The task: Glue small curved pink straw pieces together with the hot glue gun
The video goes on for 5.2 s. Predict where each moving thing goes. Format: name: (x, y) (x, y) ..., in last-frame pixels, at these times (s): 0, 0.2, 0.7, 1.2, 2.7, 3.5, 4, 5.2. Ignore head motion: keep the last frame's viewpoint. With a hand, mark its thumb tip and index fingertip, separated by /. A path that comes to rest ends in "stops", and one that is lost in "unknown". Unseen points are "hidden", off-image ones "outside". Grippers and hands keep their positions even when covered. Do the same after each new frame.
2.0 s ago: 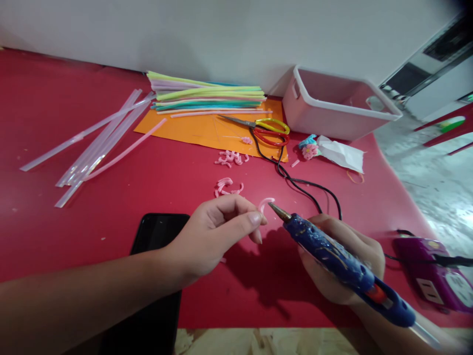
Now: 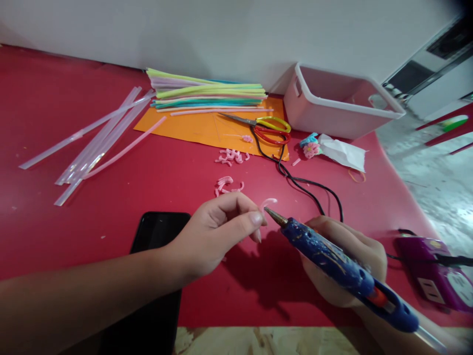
blue hot glue gun: (341, 268) (341, 268) (342, 268) (345, 266) (344, 267) (348, 266) (350, 270) (349, 217)
small curved pink straw piece: (266, 202) (266, 201) (266, 201) (265, 201) (271, 207) (272, 209) (274, 210) (283, 251)
left hand: (266, 217)/(256, 229) (266, 215)/(257, 228) (267, 217)/(256, 229) (264, 214)/(254, 229) (270, 223)/(259, 234) (274, 227)/(257, 234) (277, 229)/(258, 238) (269, 259)/(263, 267)
right hand: (304, 247)/(307, 254) (304, 248)/(309, 256) (304, 248)/(308, 255) (304, 243)/(307, 250) (304, 251)/(308, 258) (304, 249)/(305, 254) (307, 255)/(309, 258) (296, 242)/(303, 232)

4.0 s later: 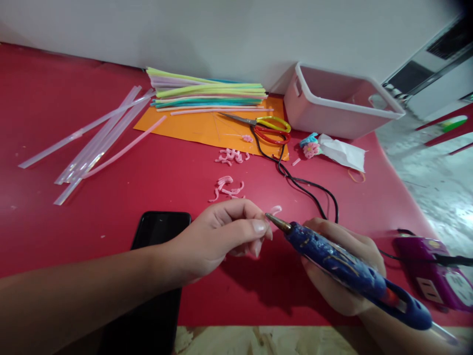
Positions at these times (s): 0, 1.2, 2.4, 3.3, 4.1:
blue hot glue gun: (349, 269) (348, 217) (361, 225) hidden (358, 262)
small curved pink straw piece: (273, 210) (283, 250) (290, 260) (276, 217) (267, 207)
left hand: (276, 228)/(258, 238) (268, 258)/(263, 266) (311, 268)/(283, 276) (284, 225)/(262, 232) (261, 209)/(254, 215)
right hand: (306, 255)/(308, 258) (296, 242)/(303, 232) (298, 252)/(305, 240) unknown

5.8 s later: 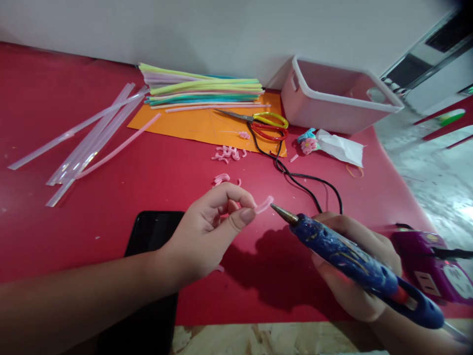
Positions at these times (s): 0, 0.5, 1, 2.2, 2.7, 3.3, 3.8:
blue hot glue gun: (358, 264) (351, 268) (346, 276) (351, 267) (344, 265) (347, 258) (344, 275)
right hand: (316, 247)/(314, 248) (306, 247)/(309, 250) (303, 247)/(307, 252) (305, 245)/(310, 244) (308, 245)/(311, 244) (309, 240)/(313, 238) (309, 247)/(307, 246)

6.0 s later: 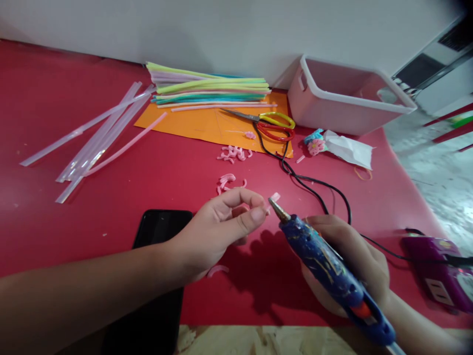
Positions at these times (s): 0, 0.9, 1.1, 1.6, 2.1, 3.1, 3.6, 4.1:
blue hot glue gun: (333, 274) (335, 264) (333, 271) (336, 271) (341, 268) stops
left hand: (278, 210)/(259, 218) (260, 210)/(258, 218) (259, 208)/(258, 219) (262, 211)/(260, 220) (256, 206)/(254, 214) stops
right hand: (302, 254)/(303, 245) (310, 249)/(307, 243) (306, 256)/(306, 246) (310, 255)/(309, 247) (312, 252)/(311, 245) (312, 251)/(314, 250) stops

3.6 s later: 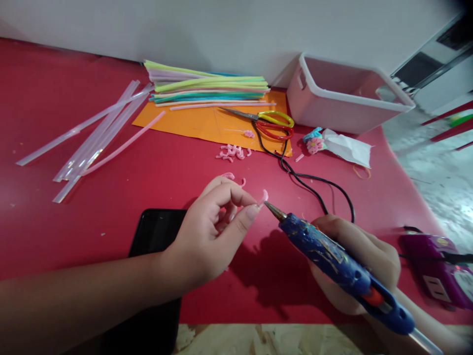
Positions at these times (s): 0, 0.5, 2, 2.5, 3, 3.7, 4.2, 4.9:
blue hot glue gun: (340, 267) (340, 266) (339, 277) (352, 266) (347, 269) (341, 278) (305, 211) (298, 208)
small curved pink straw piece: (264, 198) (264, 198) (271, 205) (276, 208) (273, 210) (272, 206) (276, 215) (293, 265)
left hand: (257, 206)/(253, 216) (257, 205)/(252, 215) (263, 213)/(257, 225) (265, 216)/(260, 226) (266, 215)/(261, 223) (264, 213)/(259, 225) (263, 215)/(262, 227) (270, 247)/(282, 265)
right hand: (311, 250)/(313, 248) (312, 247)/(314, 250) (310, 254)/(307, 249) (312, 246)/(315, 240) (314, 246)/(314, 242) (314, 248)/(309, 248) (311, 227)/(304, 203) (300, 258)/(296, 263)

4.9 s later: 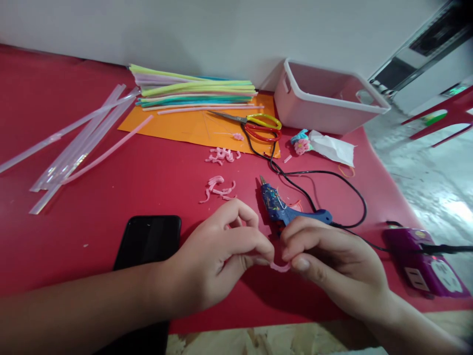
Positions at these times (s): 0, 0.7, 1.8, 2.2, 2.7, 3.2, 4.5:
blue hot glue gun: (285, 209) (285, 209) (285, 209) (283, 215) (282, 208) (302, 255) (308, 260)
small curved pink straw piece: (280, 267) (278, 269) (285, 271) (249, 196) (243, 197) (245, 198) (246, 199)
left hand: (258, 251)/(270, 268) (259, 254)/(270, 270) (264, 262)/(273, 274) (244, 201)/(241, 208) (238, 200)/(234, 207) (241, 200)/(232, 208) (246, 204)/(233, 214)
right hand: (287, 260)/(283, 265) (282, 268)/(279, 276) (292, 318)/(277, 268) (301, 219)/(289, 201) (296, 223)/(284, 203) (298, 238)/(289, 235) (292, 247)/(286, 239)

